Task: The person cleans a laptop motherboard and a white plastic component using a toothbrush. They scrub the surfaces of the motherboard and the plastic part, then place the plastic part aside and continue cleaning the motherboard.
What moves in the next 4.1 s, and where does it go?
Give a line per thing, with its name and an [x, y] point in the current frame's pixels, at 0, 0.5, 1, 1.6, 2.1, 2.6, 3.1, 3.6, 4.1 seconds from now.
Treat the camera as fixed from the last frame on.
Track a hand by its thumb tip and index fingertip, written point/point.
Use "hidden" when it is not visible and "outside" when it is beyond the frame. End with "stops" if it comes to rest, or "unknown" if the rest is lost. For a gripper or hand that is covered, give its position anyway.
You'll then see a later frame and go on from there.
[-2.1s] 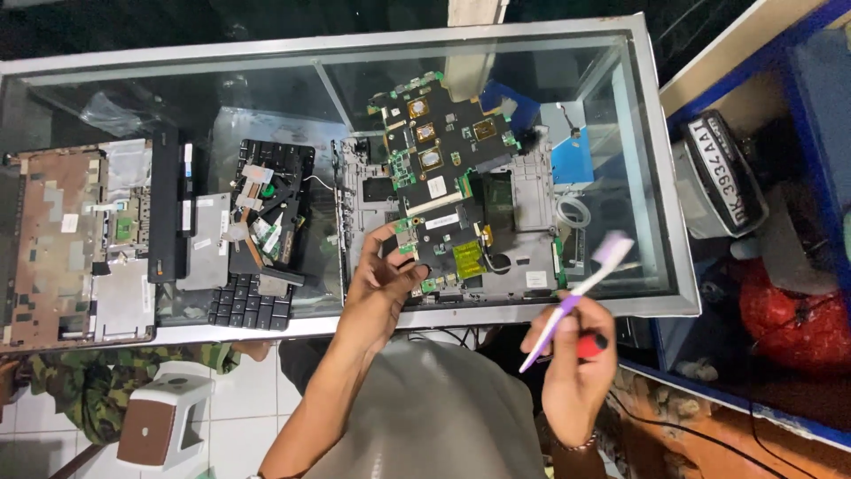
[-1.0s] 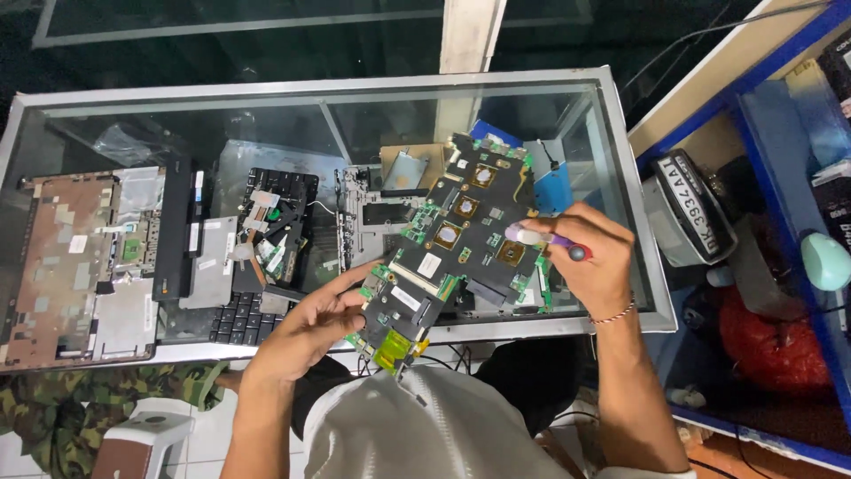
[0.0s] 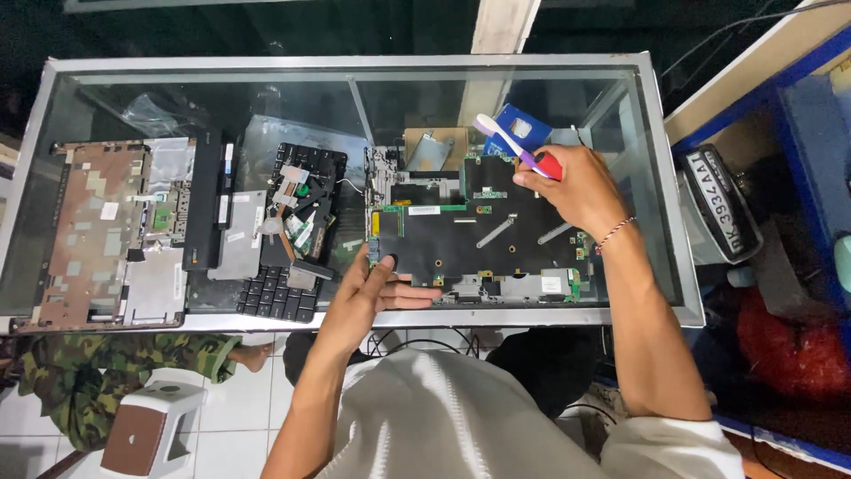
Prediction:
purple and white toothbrush: [521, 153] [513, 165] [527, 262] [547, 257] [559, 287] [562, 293] [609, 275] [580, 260] [594, 230]
red-handled screwdriver: [548, 166] [537, 180] [552, 300] [564, 299] [581, 344] [587, 340] [630, 315] [604, 303] [610, 271]
left hand: [386, 262]/[371, 247] [390, 262]/[390, 252] [389, 261]/[374, 231] stops
right hand: [524, 179]/[527, 176] [516, 190]/[519, 184] [552, 296]/[536, 257] [558, 299]/[548, 255] [577, 333]/[566, 292] [586, 329]/[572, 290] [625, 308]/[621, 287] [603, 294]/[586, 258] [614, 273]/[597, 230]

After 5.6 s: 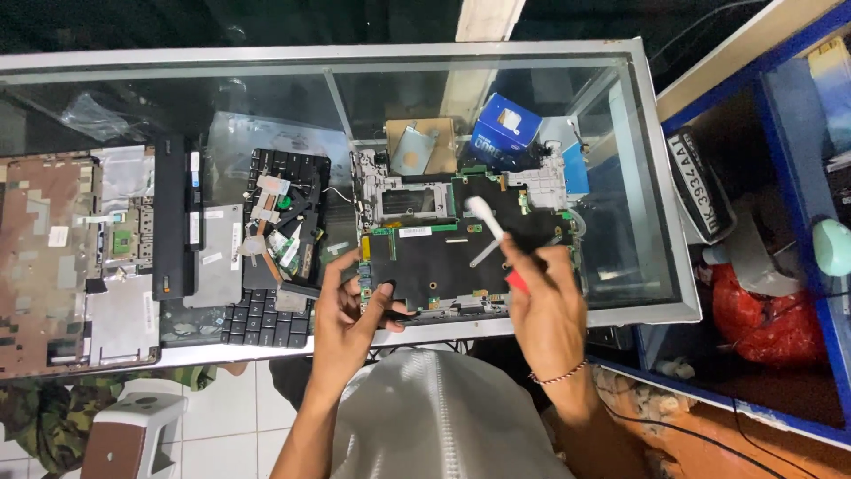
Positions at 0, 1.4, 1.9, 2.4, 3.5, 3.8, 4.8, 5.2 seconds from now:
black laptop motherboard: [465, 249] [465, 251] [461, 250] [470, 251] [492, 207] [493, 219] [475, 241] [472, 240]
purple and white toothbrush: [503, 239] [507, 208] [478, 238] [425, 286] [648, 196] [659, 206] [599, 221] [578, 221]
red-handled screwdriver: [516, 281] [517, 244] [499, 279] [451, 328] [660, 242] [659, 251] [609, 256] [591, 254]
left hand: [384, 290]/[364, 253] [388, 290]/[367, 252] [381, 288]/[364, 252] [362, 284]/[368, 254] [360, 245]/[361, 216] [360, 232]/[362, 214] [363, 256]/[357, 223] [364, 266]/[363, 231]
right hand: [519, 285]/[500, 244] [520, 251]/[507, 208] [502, 278]/[482, 239] [458, 333]/[429, 284] [614, 216]/[622, 211] [619, 213]/[624, 204] [580, 236]/[582, 227] [572, 234]/[575, 235]

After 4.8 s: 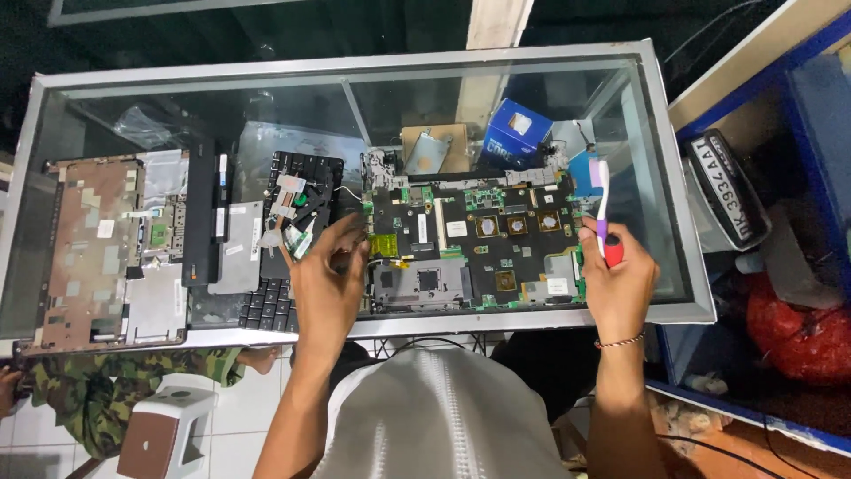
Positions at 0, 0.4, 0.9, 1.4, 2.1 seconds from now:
purple and white toothbrush: [602, 217] [582, 218] [580, 218] [616, 219] [605, 215]
red-handled screwdriver: [613, 251] [596, 250] [596, 252] [633, 253] [611, 247]
left hand: [367, 247]/[362, 217] [368, 257]/[367, 224] [368, 256]/[368, 225] [373, 252]/[358, 214] [397, 243]/[365, 205]
right hand: [584, 232]/[586, 223] [577, 230]/[580, 231] [571, 234]/[578, 230] [619, 248]/[624, 236] [605, 246]/[616, 225]

